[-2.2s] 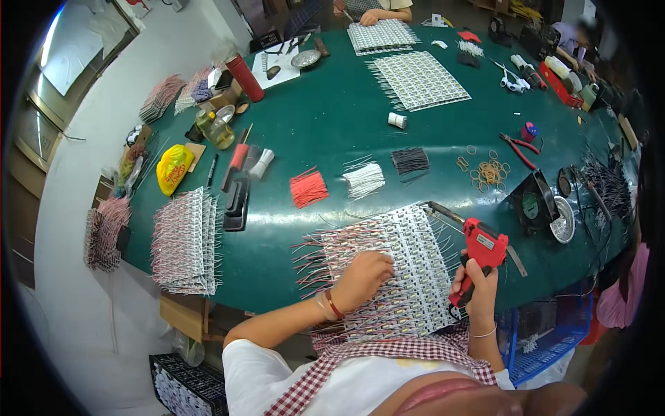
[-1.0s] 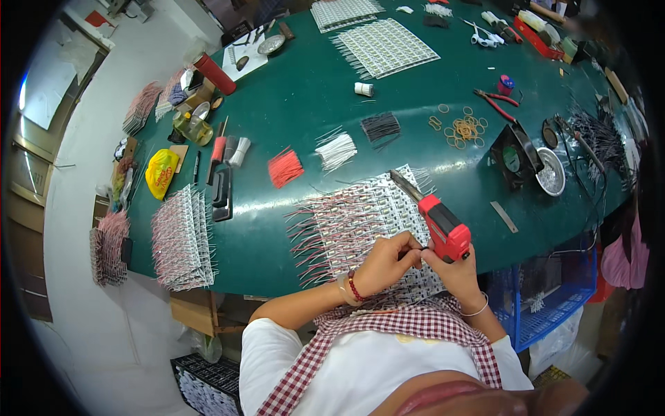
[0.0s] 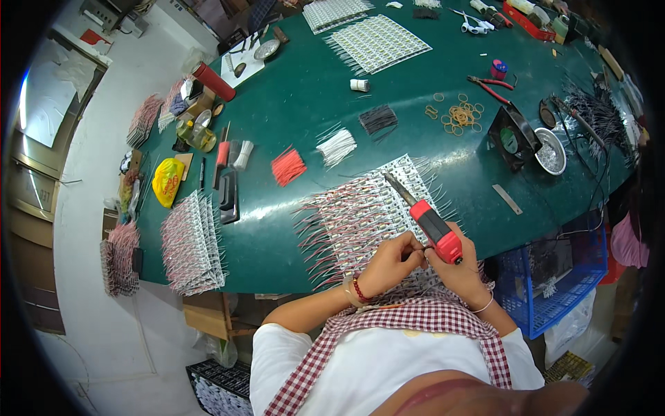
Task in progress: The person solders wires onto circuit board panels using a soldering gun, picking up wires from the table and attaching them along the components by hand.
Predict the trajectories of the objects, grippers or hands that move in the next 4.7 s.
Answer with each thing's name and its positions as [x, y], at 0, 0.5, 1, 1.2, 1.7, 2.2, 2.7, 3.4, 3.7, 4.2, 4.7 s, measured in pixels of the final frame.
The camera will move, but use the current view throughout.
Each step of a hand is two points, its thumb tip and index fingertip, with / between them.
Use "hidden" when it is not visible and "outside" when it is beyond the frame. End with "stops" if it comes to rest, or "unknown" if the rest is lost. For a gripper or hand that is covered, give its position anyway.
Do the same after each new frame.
red soldering gun: [433, 229] [438, 232] [456, 235] [461, 231] [482, 224] [462, 228] [459, 228] [470, 236] [465, 242] [467, 243] [470, 242]
small bunch of black wires: [423, 250] [423, 251] [432, 253] [433, 254] [414, 231] [397, 196] [397, 196] [402, 202] stops
left hand: [420, 255]/[418, 255] [419, 254]/[419, 250] [425, 258]/[427, 252] [426, 257]/[429, 252] [404, 228]/[408, 225] [385, 200]/[393, 195] [387, 201]/[392, 197] [390, 208]/[397, 203] stops
right hand: [427, 252]/[433, 228] [430, 254]/[439, 231] [435, 259]/[442, 245] [440, 256]/[445, 246] [458, 245]/[462, 232] [445, 248]/[451, 245] [441, 247]/[449, 244] [456, 252]/[457, 252] [447, 260]/[452, 259] stops

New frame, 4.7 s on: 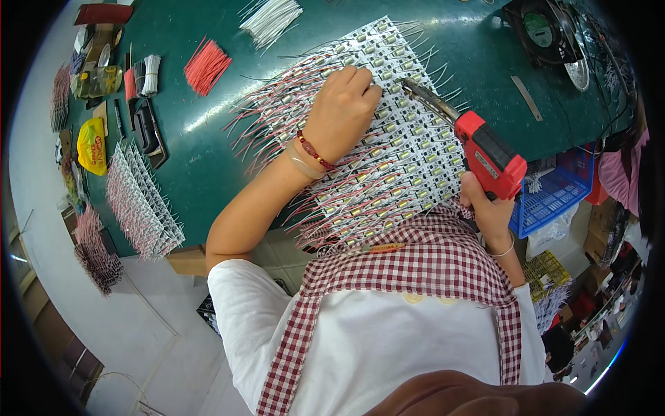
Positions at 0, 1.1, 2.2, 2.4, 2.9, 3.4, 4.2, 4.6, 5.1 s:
red soldering gun: [487, 154] [473, 176] [474, 176] [483, 177] [490, 183] [481, 191] [485, 192] [492, 196] [485, 203]
small bunch of black wires: [382, 89] [392, 103] [391, 102] [390, 102] [392, 100] [401, 117] [397, 116] [395, 111] [405, 129]
left hand: [367, 100]/[378, 91] [376, 112]/[388, 105] [375, 111]/[385, 106] [377, 110]/[385, 106] [376, 111]/[388, 107] [382, 125]/[394, 120] [382, 125]/[391, 120] [381, 120]/[389, 116] [388, 137]/[399, 133]
right hand: [463, 174]/[467, 173] [449, 196]/[454, 188] [449, 195]/[454, 184] [453, 196]/[458, 186] [460, 203]/[465, 187] [455, 208]/[459, 198] [456, 211]/[460, 202] [461, 215]/[464, 202] [458, 220]/[462, 212]

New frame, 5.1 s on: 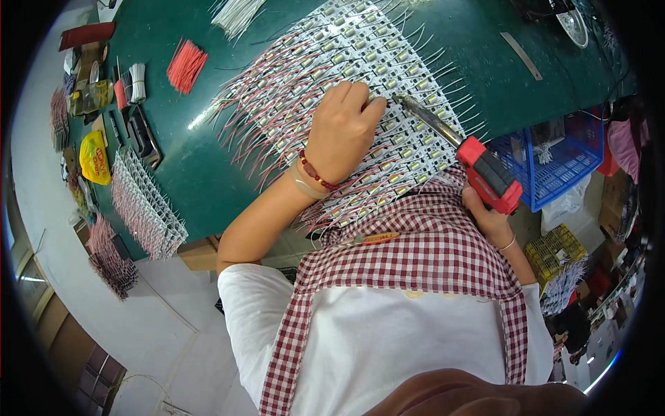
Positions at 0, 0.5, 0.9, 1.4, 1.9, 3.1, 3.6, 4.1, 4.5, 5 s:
red soldering gun: [487, 174] [496, 178] [494, 186] [489, 190] [497, 191] [497, 203] [492, 202] [500, 206] [494, 210] [497, 212]
small bunch of black wires: [389, 99] [386, 99] [397, 112] [396, 112] [396, 113] [404, 125] [405, 124] [405, 125] [413, 138] [411, 135]
left hand: [372, 110]/[382, 104] [372, 108]/[380, 105] [381, 123]/[392, 116] [379, 125]/[392, 116] [378, 129]/[391, 116] [387, 137]/[401, 127] [387, 137]/[400, 127] [387, 140]/[404, 130] [394, 147]/[409, 140] [395, 146]/[407, 140]
right hand: [460, 193]/[463, 184] [465, 194]/[466, 188] [466, 203]/[469, 194] [465, 203]/[468, 195] [468, 207]/[471, 197] [469, 215]/[472, 205] [466, 213]/[471, 200] [472, 218]/[474, 207] [471, 221]/[475, 212] [471, 222]/[476, 214]

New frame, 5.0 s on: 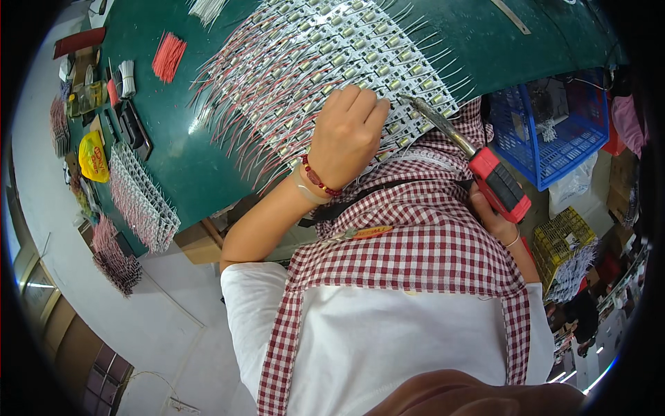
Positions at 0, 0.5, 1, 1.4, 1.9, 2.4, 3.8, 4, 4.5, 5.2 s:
red soldering gun: [497, 183] [506, 187] [496, 191] [497, 193] [501, 196] [496, 197] [622, 144] [600, 42] [614, 93] [608, 126]
left hand: [376, 113]/[387, 105] [356, 113]/[370, 100] [385, 113]/[387, 111] [388, 114]/[389, 112] [388, 115]/[387, 114] [389, 116]/[389, 116] [379, 118]/[378, 117] [360, 129]/[359, 127] outside outside
right hand: [469, 196]/[474, 186] [475, 200]/[477, 188] [470, 202]/[475, 191] [471, 202]/[476, 195] [472, 206]/[477, 197] [470, 206]/[475, 197] [598, 132]/[596, 111] [587, 35]/[583, 32] [595, 80]/[593, 66] [586, 123]/[583, 97]

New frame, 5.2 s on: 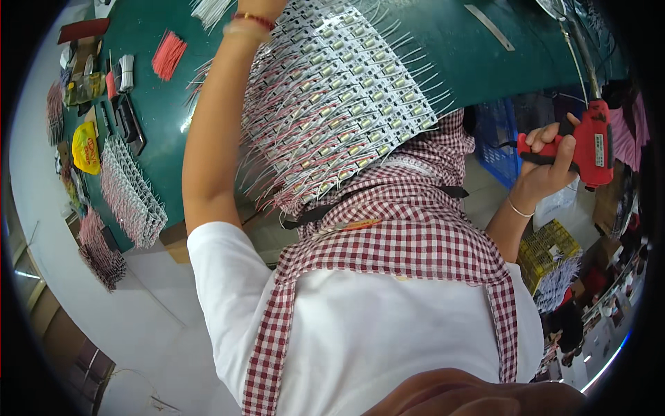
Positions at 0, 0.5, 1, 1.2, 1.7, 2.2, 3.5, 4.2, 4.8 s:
red soldering gun: [592, 144] [500, 193] [476, 212] [484, 214] [487, 214] [510, 181] [500, 86] [532, 77] [538, 65]
white circuit board panel with wires: [328, 92] [328, 92] [328, 92] [328, 92] [328, 92] [320, 86] [305, 81] stops
left hand: outside [366, 150]/[385, 140] [368, 147]/[386, 139] [369, 147]/[388, 139] [371, 147]/[388, 139] [353, 168]/[367, 134] [244, 1]/[236, 2] [241, 3]/outside outside
right hand: [569, 140]/[568, 115] [474, 208]/[474, 195] [454, 219]/[458, 211] [455, 224]/[459, 213] [456, 222]/[460, 214] [485, 195]/[480, 168] [488, 107]/[467, 80] [515, 93]/[498, 63] [523, 80]/[506, 51]

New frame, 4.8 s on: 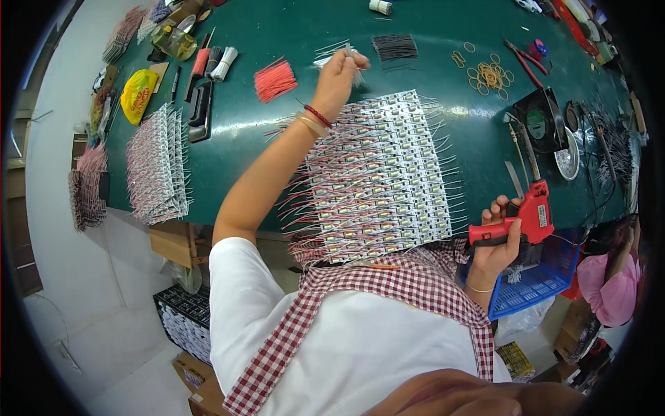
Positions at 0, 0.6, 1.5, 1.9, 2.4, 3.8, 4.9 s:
red soldering gun: [534, 212] [544, 211] [467, 146] [483, 147] [485, 143] [458, 150] [473, 143]
small bunch of white wires: [354, 67] [356, 76] [428, 165] [430, 167] [404, 133] [390, 104] [390, 103]
left hand: [351, 60]/[360, 64] [357, 68]/[365, 66] [426, 168]/[423, 171] [420, 169]/[424, 166] [392, 136]/[398, 130] [375, 109]/[385, 106] [371, 110]/[384, 104]
right hand: [520, 221]/[516, 199] [528, 220]/[524, 193] [435, 168]/[447, 156] [448, 167]/[453, 160] [456, 160]/[459, 144] [440, 166]/[446, 174] [455, 159]/[454, 175]

